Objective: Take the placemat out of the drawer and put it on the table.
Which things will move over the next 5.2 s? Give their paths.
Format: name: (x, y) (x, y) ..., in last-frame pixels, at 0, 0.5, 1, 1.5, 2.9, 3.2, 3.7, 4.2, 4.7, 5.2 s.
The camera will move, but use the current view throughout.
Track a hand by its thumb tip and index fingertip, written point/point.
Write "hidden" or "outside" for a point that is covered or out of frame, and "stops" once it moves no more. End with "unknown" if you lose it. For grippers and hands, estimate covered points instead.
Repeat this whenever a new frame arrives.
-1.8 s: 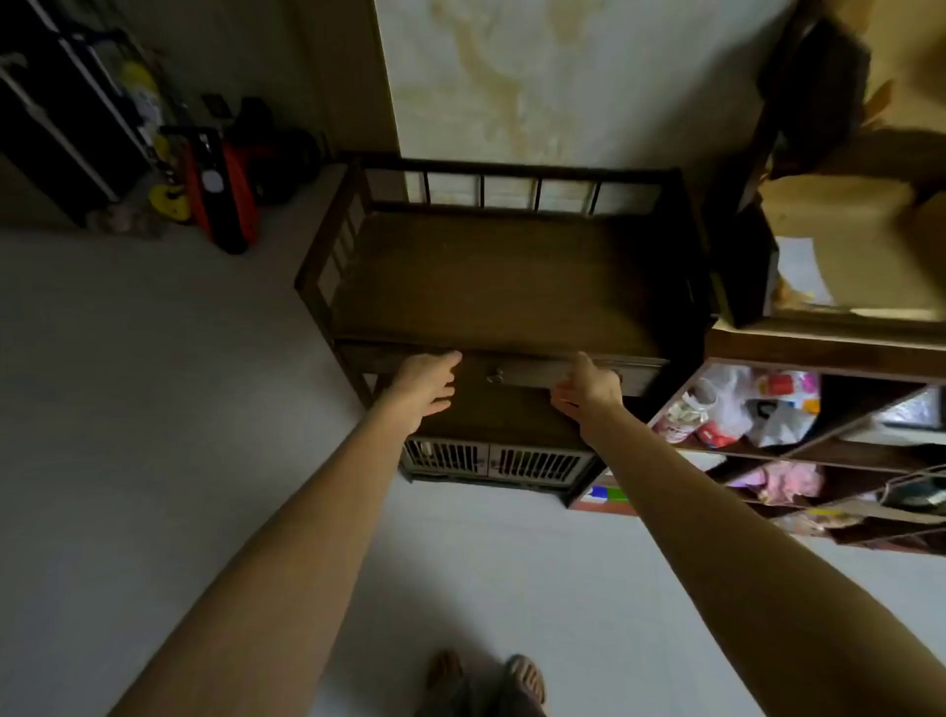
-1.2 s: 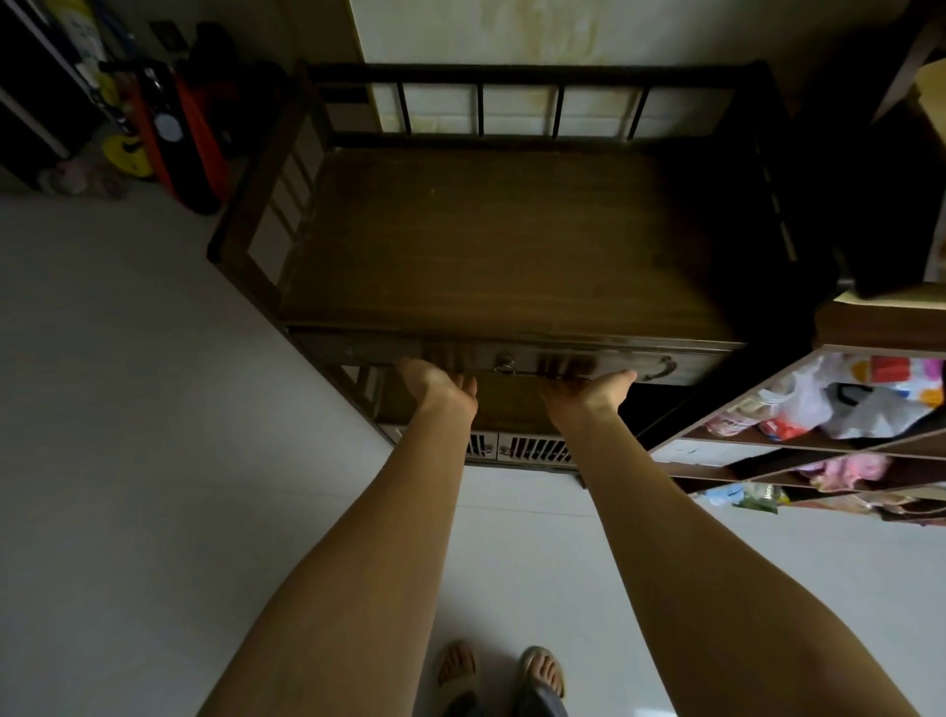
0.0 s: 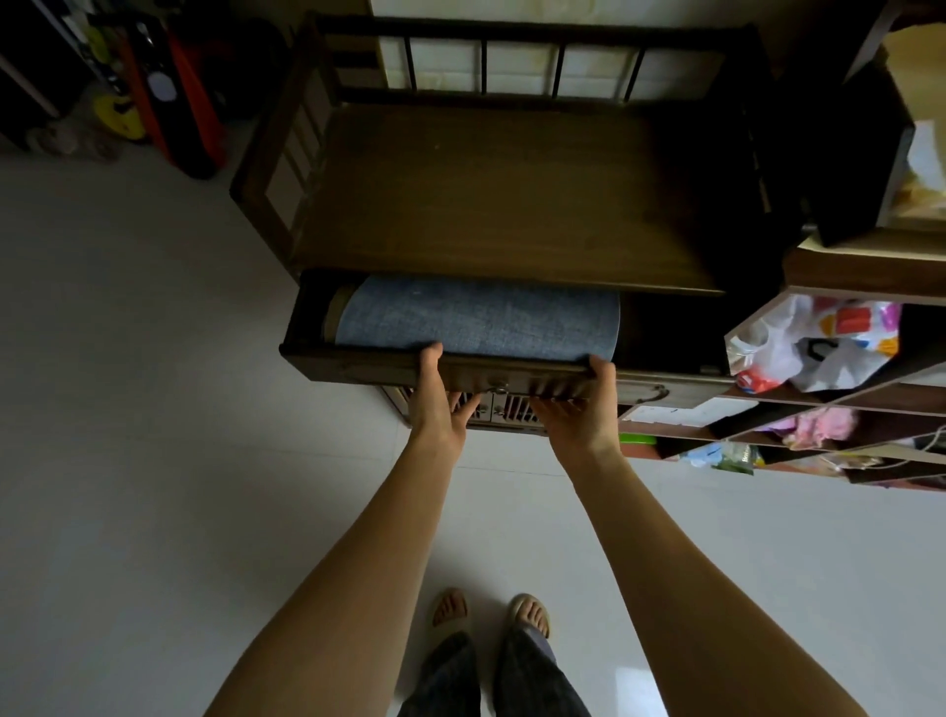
dark wooden drawer: (503, 343) (502, 369) (509, 376) (509, 376) (509, 376) (509, 376) hidden hidden hidden hidden
stack of blue and brown placemats: (480, 316) (480, 316) (480, 316) (473, 341) (640, 311) outside hidden hidden hidden hidden
left hand: (447, 348)/(442, 361) (441, 394)/(438, 401) (355, 342)/(338, 333) (367, 314)/(333, 331) (534, 254)/(563, 213) outside unknown
right hand: (584, 355)/(567, 360) (586, 402)/(562, 419) (599, 364)/(620, 366) (575, 356)/(622, 344) (627, 317)/(625, 263) outside unknown

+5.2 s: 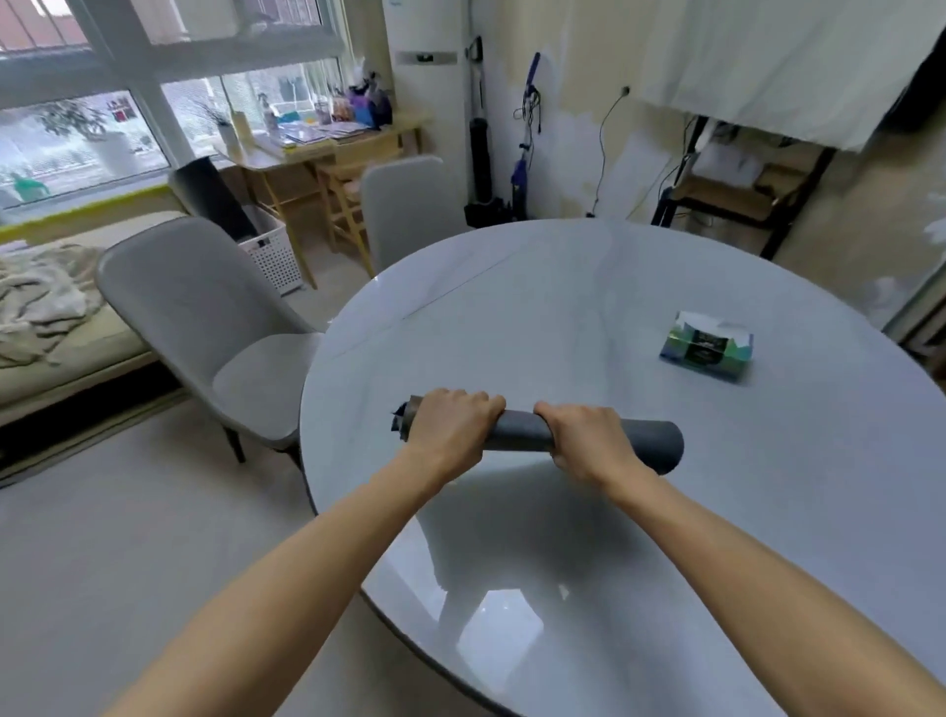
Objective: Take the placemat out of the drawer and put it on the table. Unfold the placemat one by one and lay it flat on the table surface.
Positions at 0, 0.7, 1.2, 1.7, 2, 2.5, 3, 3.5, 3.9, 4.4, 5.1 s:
stack of blue and brown placemats: (529, 432) (484, 436) (485, 438) (482, 435) (474, 413) (491, 517) (498, 545) stops
brown placemat: hidden hidden hidden hidden hidden (517, 507) (519, 548) (518, 542) (494, 506) (502, 504) (533, 490)
left hand: (478, 421)/(494, 409) (411, 406)/(416, 402) (395, 409)/(400, 417) (418, 386)/(417, 394) (439, 365)/(436, 369) (518, 600)/(554, 607) (533, 567)/(538, 560) (472, 470)/(465, 441) (479, 465)/(452, 419) (447, 421)/(451, 399) (506, 387)/(523, 388)
right hand: (555, 432)/(540, 418) (480, 430)/(480, 422) (440, 418)/(467, 409) (452, 395)/(468, 403) (506, 351)/(515, 383) (603, 595)/(605, 567) (662, 648)/(688, 650) (647, 622)/(685, 652) (597, 549)/(598, 515) (623, 564)/(624, 549) (610, 552)/(617, 541)

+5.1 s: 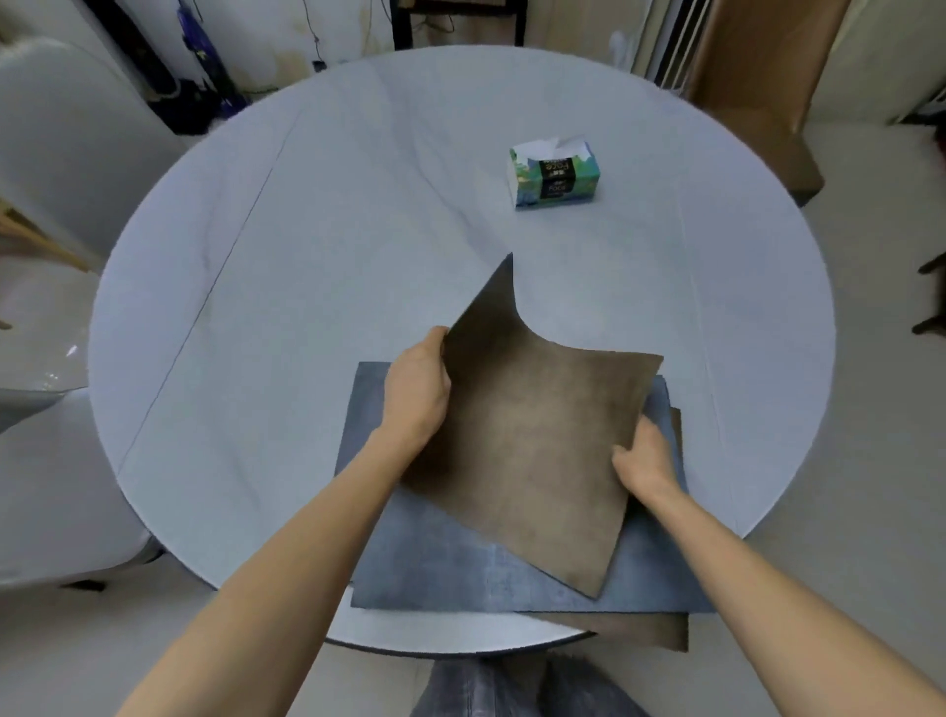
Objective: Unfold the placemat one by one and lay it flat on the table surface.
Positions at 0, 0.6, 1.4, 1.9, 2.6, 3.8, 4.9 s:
brown placemat: (529, 441) (867, 414) (774, 281) (758, 273) (736, 291) (727, 290) (727, 290)
left hand: (428, 347)/(444, 335) (752, 330)/(746, 331) (686, 304)/(678, 303) (745, 349)/(708, 342) (775, 403)/(758, 411) (771, 329)/(734, 337) (700, 332)/(657, 343)
right hand: (617, 440)/(611, 424) outside (835, 195)/(797, 181) (760, 181)/(725, 175) (769, 220)/(747, 205) (769, 292)/(734, 276) (677, 327)/(645, 313)

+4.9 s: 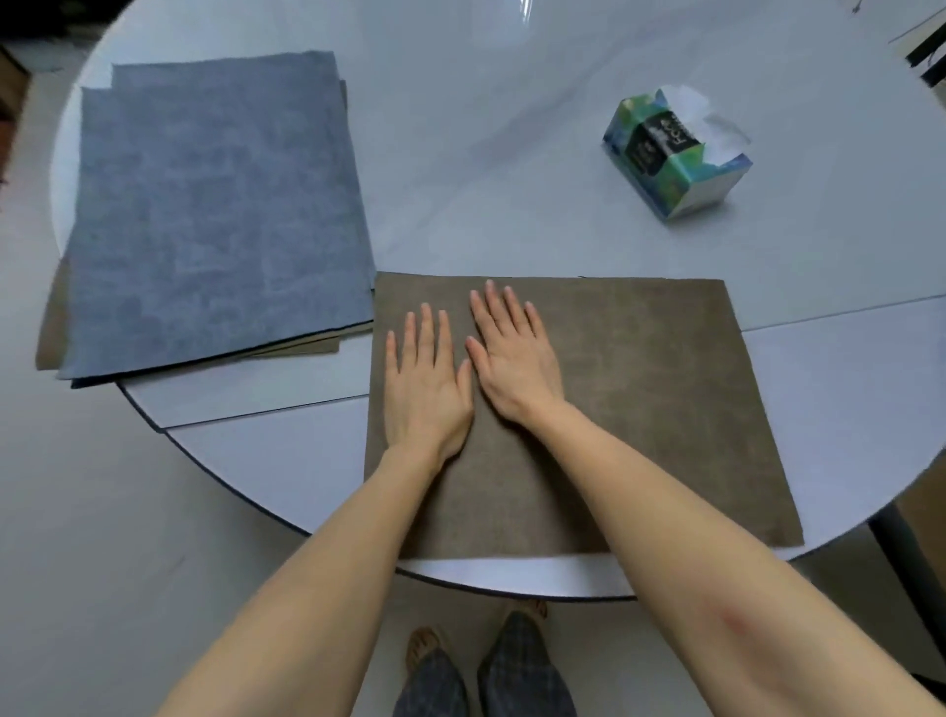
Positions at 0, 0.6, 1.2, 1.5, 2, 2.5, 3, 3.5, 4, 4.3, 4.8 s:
blue-grey placemat: (217, 222) (217, 222) (217, 222) (217, 222) (217, 222) (217, 222) (217, 222) (206, 147) (174, 127) (232, 188) (387, 315)
left hand: (463, 355)/(435, 312) (448, 358)/(395, 325) (466, 351)/(425, 307) (584, 348)/(568, 297) (567, 340)/(557, 295) (271, 344)/(246, 271) (241, 319)/(225, 257) (219, 264)/(225, 233) (177, 208)/(186, 215) (351, 255)/(370, 261) (277, 285)/(228, 254)
right hand: (474, 339)/(479, 292) (410, 303)/(381, 274) (618, 331)/(634, 291) (630, 335)/(637, 291) (698, 298)/(720, 267) (346, 327)/(332, 281) (259, 293)/(282, 280) (288, 250)/(275, 223) (269, 173)/(277, 129) (353, 110)/(351, 168) (546, 344)/(550, 310)

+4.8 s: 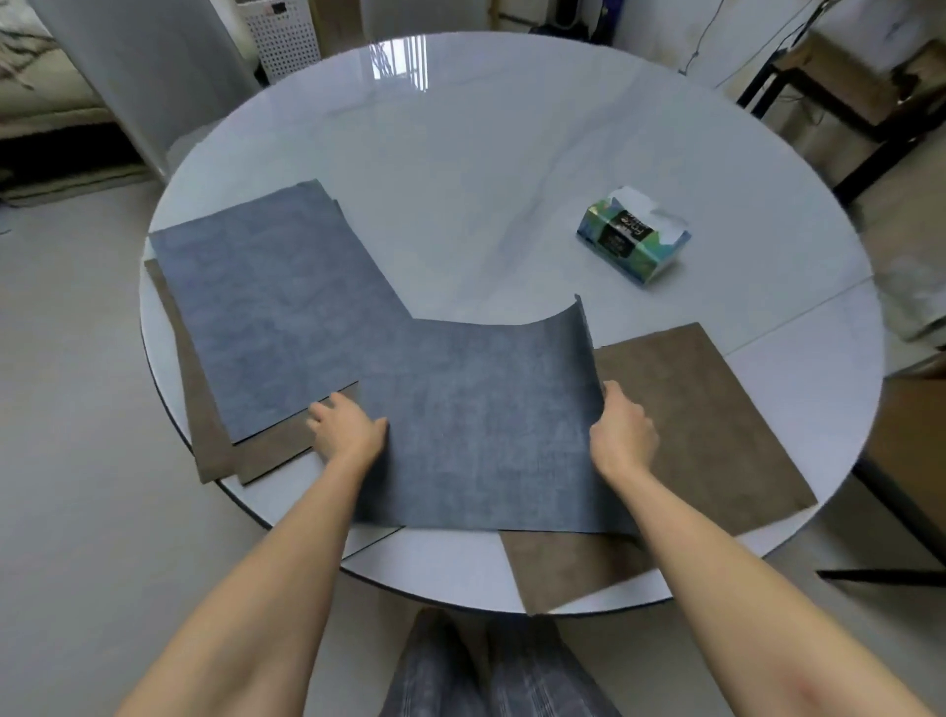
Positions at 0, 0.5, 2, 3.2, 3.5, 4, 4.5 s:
blue-grey placemat: (480, 421) (582, 408) (839, 254) (798, 226) (796, 229) (805, 224) (815, 228)
left hand: (385, 420)/(336, 405) (508, 355)/(516, 350) (827, 266)/(811, 258) (814, 286)/(794, 287) (826, 302)/(816, 326) (838, 336)/(836, 347) (836, 344)/(856, 342)
right hand: (618, 419)/(608, 391) (690, 410)/(685, 393) (865, 201)/(846, 199) (784, 163)/(761, 168) (786, 190)/(757, 182) (877, 286)/(815, 286) (873, 297)/(823, 287)

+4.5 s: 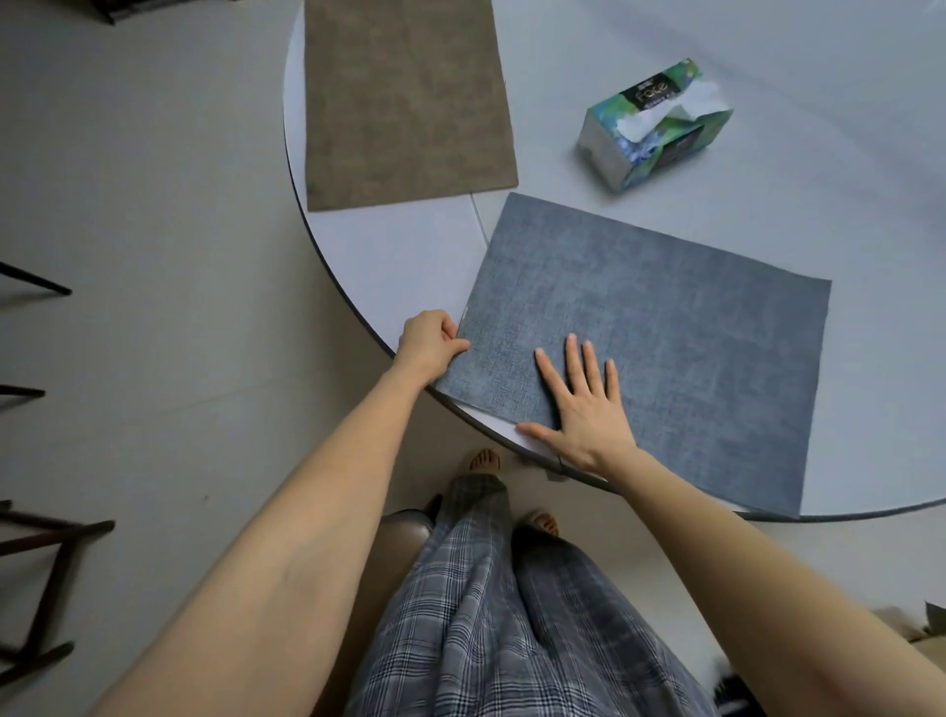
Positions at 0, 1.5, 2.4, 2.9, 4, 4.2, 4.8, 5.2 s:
left hand: (465, 345)/(454, 342) (459, 337)/(448, 333) (555, 349)/(546, 301) (604, 363)/(565, 312) (694, 409)/(683, 351) (695, 410)/(681, 353) (725, 292)/(725, 247) (723, 288)/(720, 246)
right hand: (518, 419)/(542, 347) (516, 413)/(538, 340) (626, 375)/(653, 337) (694, 428)/(738, 399) (737, 409)/(766, 367) (733, 475)/(765, 434) (745, 307)/(774, 272) (763, 277)/(808, 254)

